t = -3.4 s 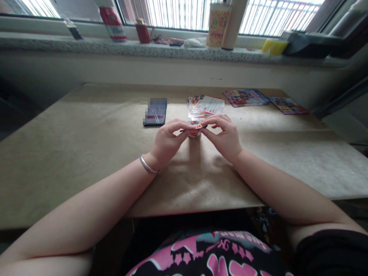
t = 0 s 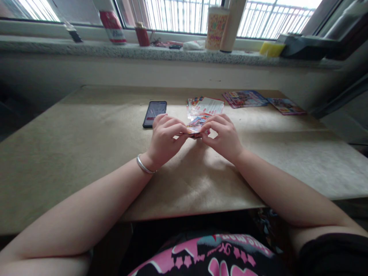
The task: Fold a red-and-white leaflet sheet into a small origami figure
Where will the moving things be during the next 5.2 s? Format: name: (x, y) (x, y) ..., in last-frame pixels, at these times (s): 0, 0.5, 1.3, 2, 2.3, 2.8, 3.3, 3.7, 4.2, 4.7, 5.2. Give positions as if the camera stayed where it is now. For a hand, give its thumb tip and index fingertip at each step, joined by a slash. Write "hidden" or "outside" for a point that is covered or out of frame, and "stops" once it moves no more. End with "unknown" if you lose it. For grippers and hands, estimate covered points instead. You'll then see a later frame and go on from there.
folded red-and-white leaflet sheet: (195, 129) (196, 129) (197, 124) (196, 132) (198, 133) (195, 132) (196, 138) stops
left hand: (194, 133)/(188, 137) (192, 132)/(188, 136) (185, 127)/(186, 127) (189, 138)/(194, 147) (183, 143)/(197, 146) (186, 138)/(187, 141) (193, 146)/(188, 149) (197, 149)/(195, 148) (202, 152)/(193, 150) stops
right hand: (204, 131)/(201, 134) (208, 130)/(204, 131) (207, 126)/(206, 129) (203, 127)/(209, 109) (206, 125)/(209, 122) (208, 135)/(211, 136) (207, 144)/(203, 144) (206, 145)/(203, 145) (204, 141)/(201, 143) (208, 138)/(207, 140) (208, 140)/(206, 142)

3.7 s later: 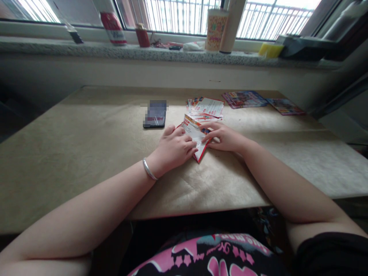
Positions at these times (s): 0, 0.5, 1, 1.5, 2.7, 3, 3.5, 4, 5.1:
left hand: (197, 149)/(195, 148) (202, 151)/(193, 150) (201, 153)/(192, 150) (201, 153)/(192, 149) (201, 152)/(195, 149) (197, 146)/(196, 148) (195, 149)/(196, 147) (195, 150)/(197, 148) (196, 150)/(199, 122)
right hand: (206, 145)/(203, 145) (204, 141)/(201, 143) (208, 138)/(207, 140) (208, 140)/(206, 142) (204, 134)/(204, 135) (204, 133)/(206, 136) (202, 135)/(205, 124) (203, 130)/(204, 130) (200, 138)/(200, 137)

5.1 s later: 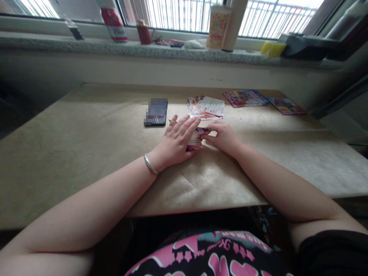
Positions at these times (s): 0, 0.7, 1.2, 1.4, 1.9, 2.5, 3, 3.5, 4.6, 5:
folded red-and-white leaflet sheet: (195, 137) (195, 133) (191, 133) (191, 131) (192, 131) (194, 131) (193, 127) (195, 128) stops
left hand: (197, 149)/(200, 121) (195, 144)/(196, 112) (192, 138)/(194, 112) (192, 134)/(195, 115) (196, 135)/(195, 133) (193, 133)/(196, 134) (197, 134)/(196, 134) (194, 131)/(194, 132) (196, 135)/(192, 138) (196, 134)/(190, 138)
right hand: (202, 136)/(201, 135) (203, 131)/(202, 130) (200, 135)/(196, 136) (197, 139)/(194, 133) (199, 135)/(197, 135) (199, 136)/(200, 134) (200, 133)/(201, 134) (200, 133)/(201, 135) (199, 135)/(198, 138) (205, 132)/(203, 135)

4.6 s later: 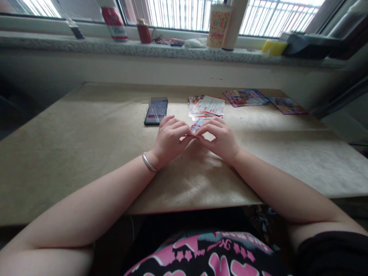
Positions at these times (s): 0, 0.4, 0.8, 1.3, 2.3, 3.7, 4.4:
left hand: (196, 135)/(191, 138) (195, 133)/(190, 137) (194, 134)/(190, 138) (189, 135)/(192, 143) (192, 138)/(193, 134) (200, 149)/(202, 143) (195, 150)/(204, 144)
right hand: (199, 135)/(197, 138) (204, 131)/(202, 134) (208, 131)/(206, 129) (206, 124)/(210, 112) (211, 135)/(212, 136) (206, 127)/(210, 127) (204, 133)/(206, 124)

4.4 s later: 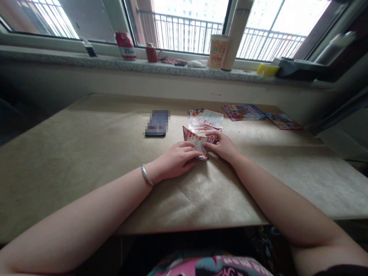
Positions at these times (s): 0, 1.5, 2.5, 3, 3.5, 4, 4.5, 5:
folded red-and-white leaflet sheet: (198, 143) (197, 150) (199, 149) (200, 149) (200, 148) (200, 149) (201, 148) (199, 152)
left hand: (195, 163)/(203, 157) (196, 164)/(198, 134) (193, 159)/(201, 138) (194, 160)/(200, 147) (196, 166)/(203, 153) (197, 167)/(204, 153) (199, 166)/(200, 152) (197, 162)/(202, 138)
right hand: (203, 145)/(205, 137) (203, 149)/(203, 151) (201, 149)/(201, 151) (202, 146)/(200, 147) (203, 149)/(204, 149) (206, 145)/(207, 145) (206, 147)/(207, 147) (205, 152)/(209, 151)

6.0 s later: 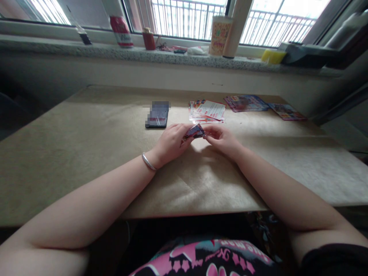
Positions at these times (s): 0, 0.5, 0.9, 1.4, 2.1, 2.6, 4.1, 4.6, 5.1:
left hand: (192, 138)/(195, 128) (193, 135)/(193, 133) (194, 136)/(195, 132) (193, 134)/(196, 135) (196, 137)/(196, 133) (193, 133)/(197, 131) (197, 136)/(194, 136) (196, 135)/(192, 136) (196, 136)/(195, 136)

